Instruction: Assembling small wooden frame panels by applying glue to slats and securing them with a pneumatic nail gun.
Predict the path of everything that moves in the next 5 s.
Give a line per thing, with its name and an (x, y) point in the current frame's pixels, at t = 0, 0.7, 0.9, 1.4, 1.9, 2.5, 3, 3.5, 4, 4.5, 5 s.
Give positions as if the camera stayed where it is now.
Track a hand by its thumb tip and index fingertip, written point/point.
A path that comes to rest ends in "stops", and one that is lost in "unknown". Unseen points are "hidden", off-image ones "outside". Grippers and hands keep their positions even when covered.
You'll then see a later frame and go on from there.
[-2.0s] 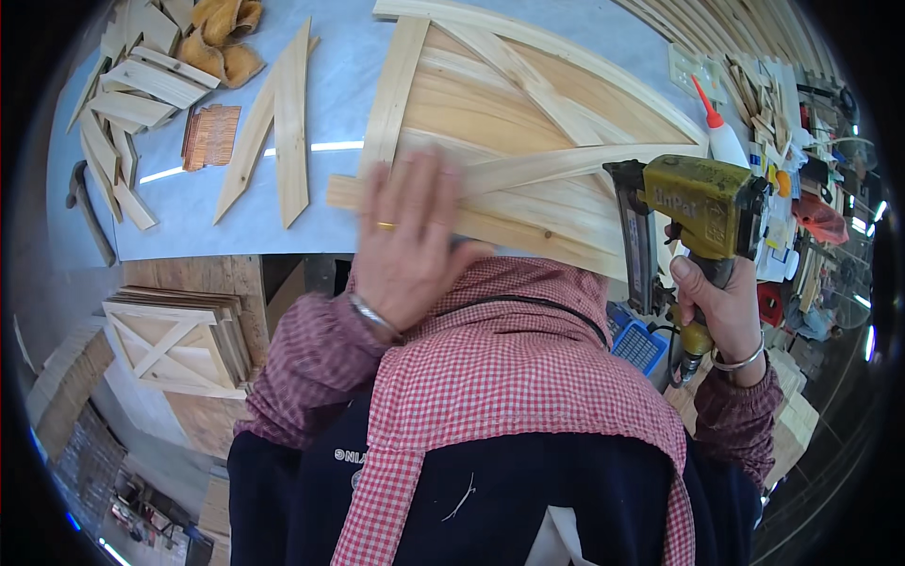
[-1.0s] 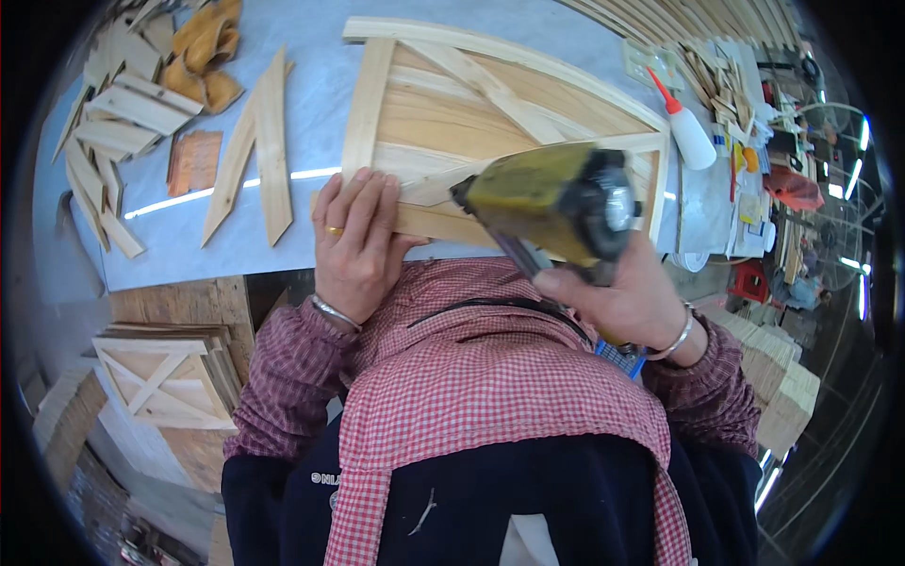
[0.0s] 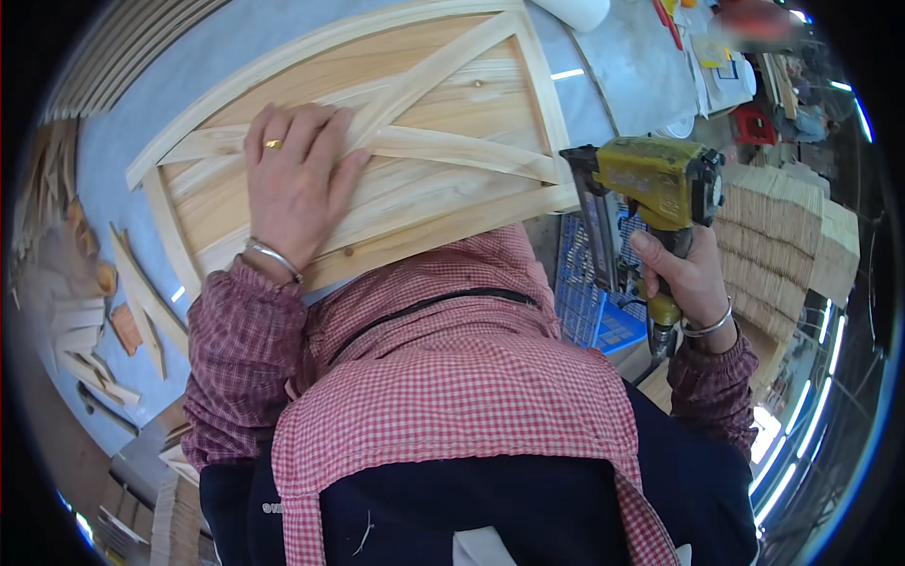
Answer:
yellow pneumatic nail gun: (653, 191) (629, 182) (631, 183) (636, 201) (625, 184) (509, 122) (440, 70) (422, 76) (419, 87) (475, 85) (453, 93)
wooden panel with X brace: (361, 141) (368, 139) (366, 139) (361, 140) (348, 149) (320, 161) (305, 166) (296, 167) (289, 170) (321, 160) (317, 158)
right hand: (634, 237)/(635, 232) (613, 224)/(617, 225) (613, 228)/(615, 227) (614, 246)/(618, 232) (604, 244)/(609, 217) (495, 207)/(505, 169) (435, 155)/(464, 137) (411, 159)/(447, 149) (410, 169)/(445, 156) (460, 165)/(482, 143) (446, 177)/(471, 161)

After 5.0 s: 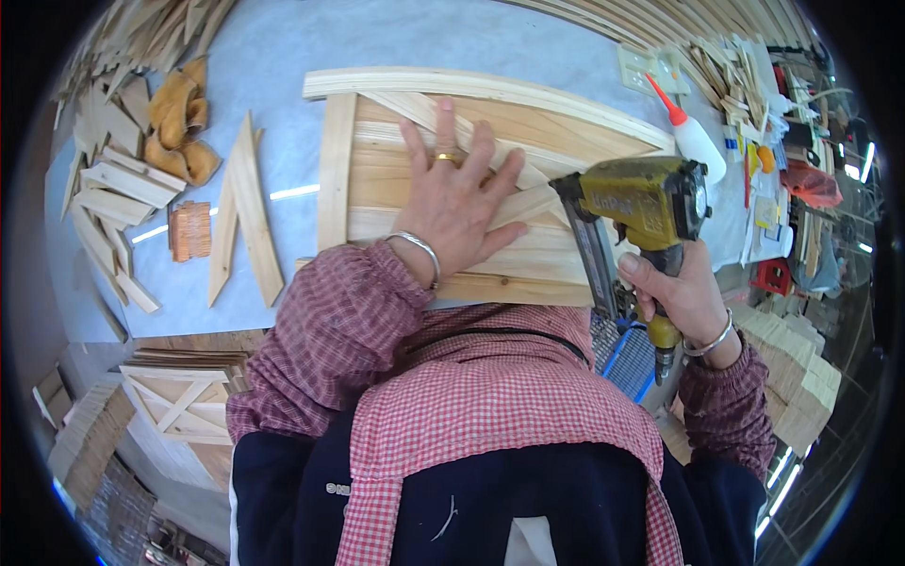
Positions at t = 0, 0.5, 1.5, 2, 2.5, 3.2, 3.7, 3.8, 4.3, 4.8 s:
yellow pneumatic nail gun: (641, 207) (635, 205) (558, 99) (448, 50) (638, 75) (734, 260) (726, 226) (724, 219) (712, 200) (714, 212)
wooden panel with X brace: (495, 184) (493, 184) (468, 192) (452, 192) (469, 190) (523, 194) (525, 191) (521, 193) stops
left hand: (517, 221)/(517, 152) (518, 222)/(517, 149) (405, 112)/(381, 65) (408, 114)/(383, 69) (400, 113)/(382, 59) (513, 233)/(538, 184) (502, 226)/(519, 176) (499, 226)/(517, 180) (424, 220)/(428, 193) (485, 94)/(477, 64)
right hand: (621, 261)/(623, 253) (613, 262)/(616, 242) (549, 178)/(555, 157) (448, 123)/(469, 109) (620, 148)/(628, 140) (715, 275)/(716, 286) (710, 237)/(726, 239) (709, 231)/(726, 232) (703, 212)/(726, 210) (722, 237)/(736, 226)

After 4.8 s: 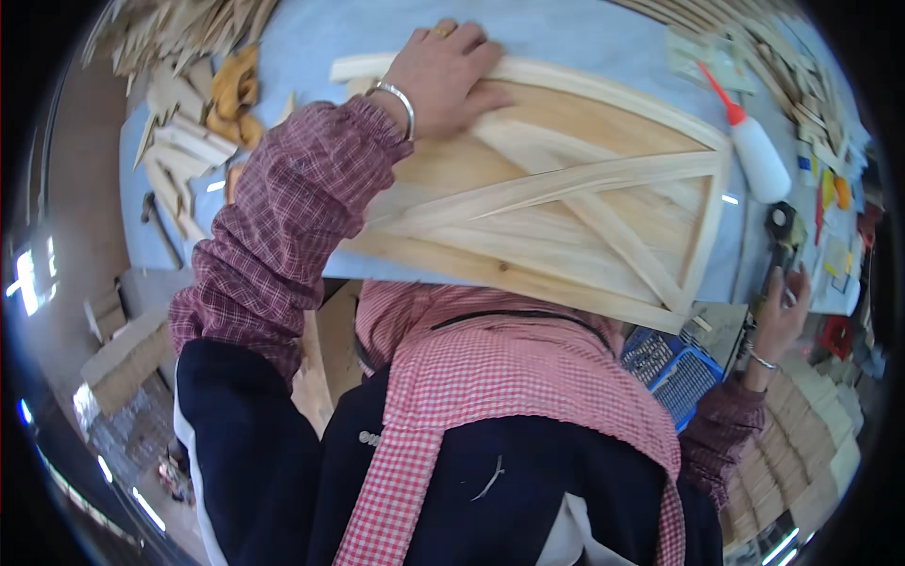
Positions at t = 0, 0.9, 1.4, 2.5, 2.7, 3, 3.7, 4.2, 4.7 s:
wooden panel with X brace: (537, 187) (210, 381) (234, 330) (227, 334) (223, 329) (215, 323) (208, 342) stops
plain framed wooden panel: hidden hidden hidden hidden hidden hidden (559, 88) (536, 167) (537, 168)
left hand: (505, 78)/(497, 48) (222, 445)/(227, 445) (246, 373)/(255, 379) (299, 301)/(290, 293) (296, 302)/(292, 296) (285, 301)/(275, 290) (216, 292)/(217, 259) (342, 225)/(327, 204) (282, 136)/(257, 123)
right hand: (781, 273)/(799, 264) (706, 179)/(712, 139) (692, 185)/(694, 148) (789, 70)/(791, 43) unknown

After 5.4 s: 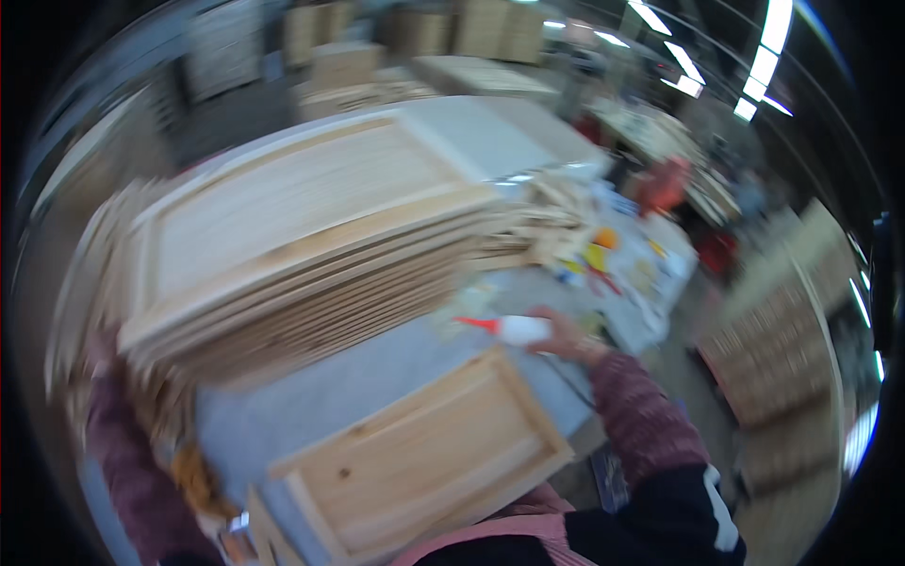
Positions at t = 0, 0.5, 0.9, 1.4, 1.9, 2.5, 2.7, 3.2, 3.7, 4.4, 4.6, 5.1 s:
plain framed wooden panel: (424, 460) (424, 460) (424, 460) (424, 460) (424, 460) (424, 460) (424, 460) (424, 460) (424, 460) (424, 460) (424, 460) (438, 446)
white glue bottle with red nozzle: (519, 330) (588, 321) (626, 369) (658, 395) (629, 402) (615, 420) (617, 418) (637, 376) (652, 316) (661, 261) (647, 273) (561, 364)
long pointed wooden slat: hidden hidden (352, 250) (497, 333) (487, 345) (484, 335) (487, 336) (501, 349) (502, 354) (496, 353) (463, 363) (412, 433)
right hand: (520, 349)/(521, 312) (607, 315)/(604, 300) (652, 365)/(631, 351) (679, 391)/(667, 371) (654, 399)/(641, 369) (639, 419)/(630, 381) (640, 417)/(634, 378) (658, 377)/(656, 343) (671, 315)/(672, 296) (677, 256)/(678, 248) (670, 273)/(658, 262) (592, 354)/(563, 348)

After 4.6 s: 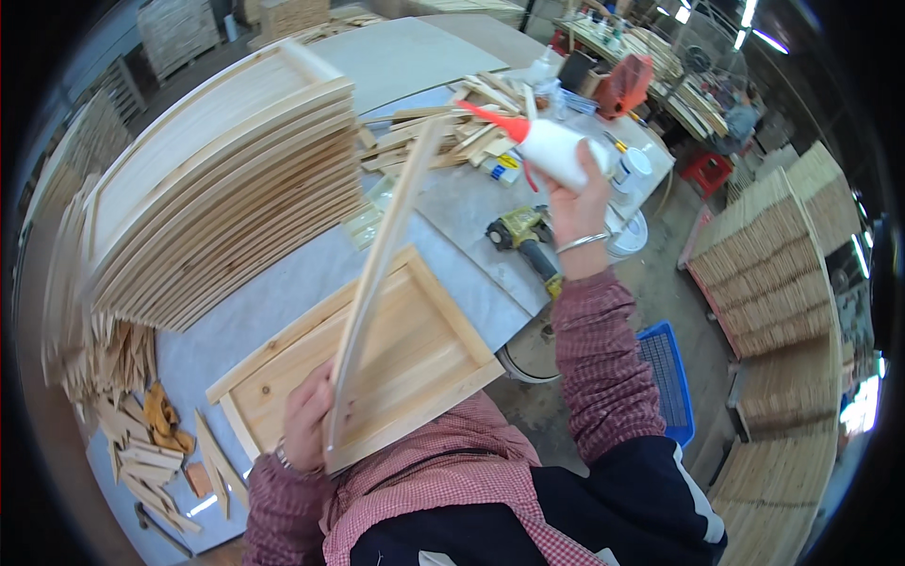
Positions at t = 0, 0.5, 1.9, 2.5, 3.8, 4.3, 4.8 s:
white glue bottle with red nozzle: (559, 150) (478, 266) (494, 254) hidden (499, 247) stops
long pointed wooden slat: (379, 276) (340, 359) (341, 386) stops
left hand: (325, 382)/(341, 357) (281, 460)/(274, 432) (327, 437)/(315, 408) (333, 429)/(318, 404) (175, 478)/(171, 473) (156, 444)/(160, 462) (152, 452)/(153, 465)
right hand: (585, 146)/(574, 138) (510, 252)/(479, 248) (511, 244)/(490, 234) unknown

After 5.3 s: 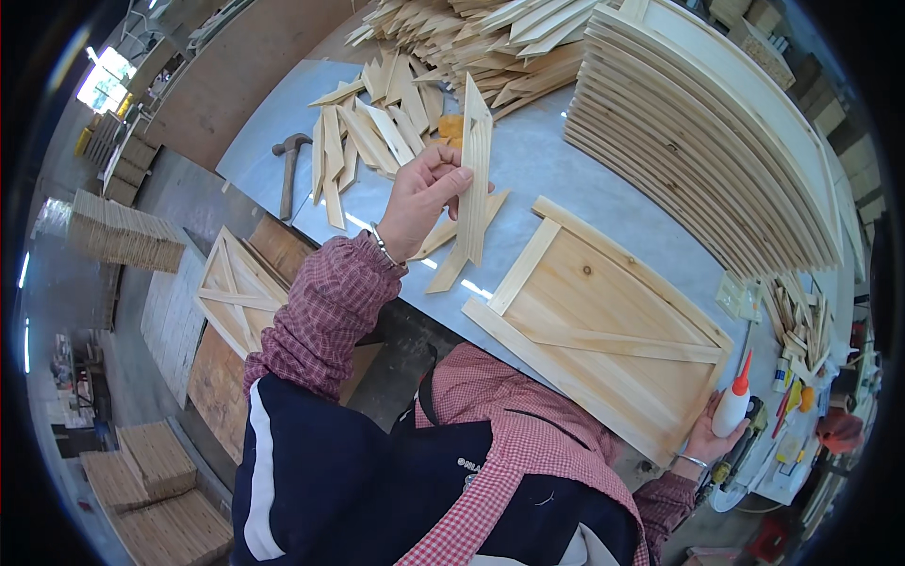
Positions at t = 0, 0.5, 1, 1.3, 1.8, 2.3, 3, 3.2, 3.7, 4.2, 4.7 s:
plain framed wooden panel: (605, 328) (604, 325) (602, 326) (605, 325) (600, 328) (599, 326) (599, 327) (604, 327) (599, 326) (626, 340) (626, 340)
white glue bottle with red nozzle: (731, 408) (732, 407) (732, 411) (733, 408) (736, 404) (735, 408) (733, 411) (732, 407) (732, 410) (787, 456) (711, 410)
short pale angled wooden slat: (475, 167) (441, 191) (483, 217) (493, 246) (484, 250) stops
short angled wooden slat: (407, 132) (407, 132) (407, 132) (407, 132) (407, 132) (417, 147) (489, 214) (512, 255) (535, 272) (602, 232) (611, 296)
left hand: (466, 168)/(469, 164) (428, 163)/(481, 180) (476, 197)/(508, 202) (496, 252)/(497, 231) (419, 188)/(414, 181) (433, 146)/(417, 159) (476, 232)/(479, 236) (497, 271)/(494, 274) (509, 260)/(530, 251) (552, 253)/(580, 238) (606, 251)/(625, 265)
right hand: (747, 419)/(743, 398) (747, 417)/(739, 395) (747, 419)/(740, 396) (748, 417)/(741, 394) (752, 415)/(744, 394) (751, 417)/(743, 397) (749, 422)/(743, 399) (749, 421)/(742, 396) (750, 423)/(742, 400) (791, 473)/(801, 450) (737, 427)/(747, 396)

